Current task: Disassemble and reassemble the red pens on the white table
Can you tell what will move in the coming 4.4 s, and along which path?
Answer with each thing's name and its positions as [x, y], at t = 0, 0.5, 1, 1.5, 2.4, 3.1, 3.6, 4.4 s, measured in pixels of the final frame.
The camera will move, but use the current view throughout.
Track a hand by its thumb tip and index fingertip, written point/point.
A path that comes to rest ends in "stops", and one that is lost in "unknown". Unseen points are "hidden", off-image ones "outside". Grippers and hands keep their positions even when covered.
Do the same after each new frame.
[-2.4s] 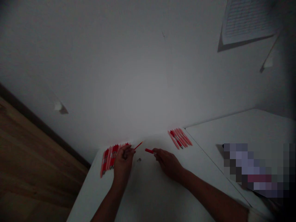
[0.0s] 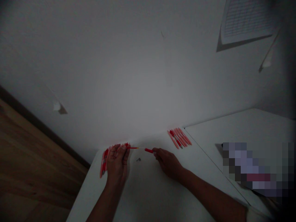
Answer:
thin red ink refill: [134, 148] [134, 148] [143, 152] hidden hidden hidden hidden hidden
left hand: [125, 147]/[120, 146] [125, 147]/[120, 146] [134, 150]/[129, 145] [139, 152]/[138, 150] [139, 159]/[141, 154] [138, 161]/[142, 156] [136, 161]/[140, 158] [136, 158]/[136, 155]

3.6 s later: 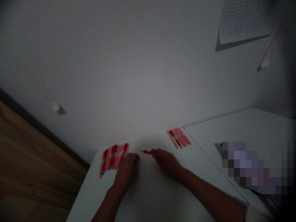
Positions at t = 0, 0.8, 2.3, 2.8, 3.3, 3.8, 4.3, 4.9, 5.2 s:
small silver pen tip cone: [138, 159] hidden [139, 151] [140, 151] [142, 152] stops
left hand: [136, 161]/[139, 158] [136, 159]/[136, 156] [137, 150]/[137, 150] [138, 151]/[138, 150] [141, 153]/[140, 153] stops

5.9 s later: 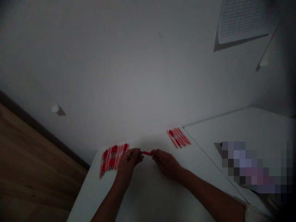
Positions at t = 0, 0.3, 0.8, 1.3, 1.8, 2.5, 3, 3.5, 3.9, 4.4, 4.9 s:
left hand: [138, 151]/[140, 151] [139, 156]/[137, 153] [140, 154]/[139, 154] [138, 151]/[138, 151] [141, 153]/[141, 153] [143, 154]/[143, 153] stops

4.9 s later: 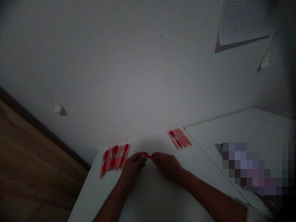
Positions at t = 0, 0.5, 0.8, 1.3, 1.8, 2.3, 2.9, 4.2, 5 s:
red pen with dark red grip: [153, 158] [153, 158] [153, 158] [154, 159] [154, 160] [156, 159] [156, 156] [141, 160] [135, 165]
left hand: [145, 156]/[145, 153] [145, 156]/[145, 154] [145, 156]/[146, 154] [145, 157]/[146, 154] [146, 157]/[147, 155] [147, 157]/[148, 154] [147, 157]/[147, 151] [134, 150]/[137, 150] [130, 152]/[131, 159]
right hand: [153, 161]/[153, 158] [153, 160]/[153, 158] [154, 160]/[156, 161] [153, 161]/[155, 162] [153, 161]/[154, 161] [154, 161]/[154, 161] [154, 158]/[153, 156] [150, 172]/[150, 167] [146, 178]/[148, 181]

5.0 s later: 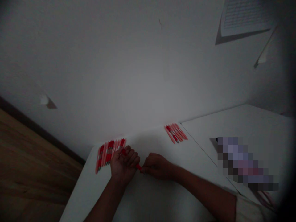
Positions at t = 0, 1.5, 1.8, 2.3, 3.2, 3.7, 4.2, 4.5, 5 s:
red pen with dark red grip: [131, 160] [152, 137] [164, 136] [166, 134] [168, 133] [165, 135] [166, 134] [167, 134] [168, 133]
small silver pen tip cone: hidden [143, 127] [158, 127] [162, 126] stops
pale pinkish-red pen: [122, 151] [122, 151] [122, 151] [122, 151] [122, 151] [122, 151] [126, 152] [129, 151] [136, 149]
left hand: [125, 147]/[126, 153] [128, 143]/[132, 141] [130, 144]/[133, 140] [133, 144]/[135, 141] [128, 150]/[126, 146] [124, 152]/[120, 149] [125, 152]/[124, 151] [128, 152]/[128, 152] [136, 150]/[136, 149]
right hand: [142, 172]/[143, 175] [156, 144]/[156, 144] [166, 139]/[165, 141] [168, 138]/[168, 137] [169, 136]/[167, 134] [164, 139]/[162, 138] [164, 141]/[163, 142] [165, 140]/[164, 141] [165, 138]/[163, 138]

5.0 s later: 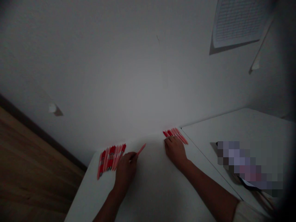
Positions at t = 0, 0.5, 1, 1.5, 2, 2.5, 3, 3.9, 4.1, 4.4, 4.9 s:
pale pinkish-red pen: [138, 154] [147, 155] [140, 155] [145, 160] [146, 160] [145, 160] [146, 159] [148, 163] stops
left hand: [137, 156]/[138, 155] [144, 158]/[144, 155] [138, 153]/[137, 153] [138, 153]/[142, 149] [140, 155]/[146, 155] [140, 155]/[143, 154] [141, 155]/[143, 153] [144, 163]/[144, 167] [143, 163]/[143, 168] [145, 165]/[145, 166] [144, 163]/[145, 163]
right hand: [166, 143]/[164, 143] [152, 150]/[151, 151] [151, 159]/[152, 157] [148, 161]/[147, 168] [147, 160]/[146, 169] [147, 163]/[147, 168] [147, 160]/[146, 166] [151, 165]/[150, 166] stops

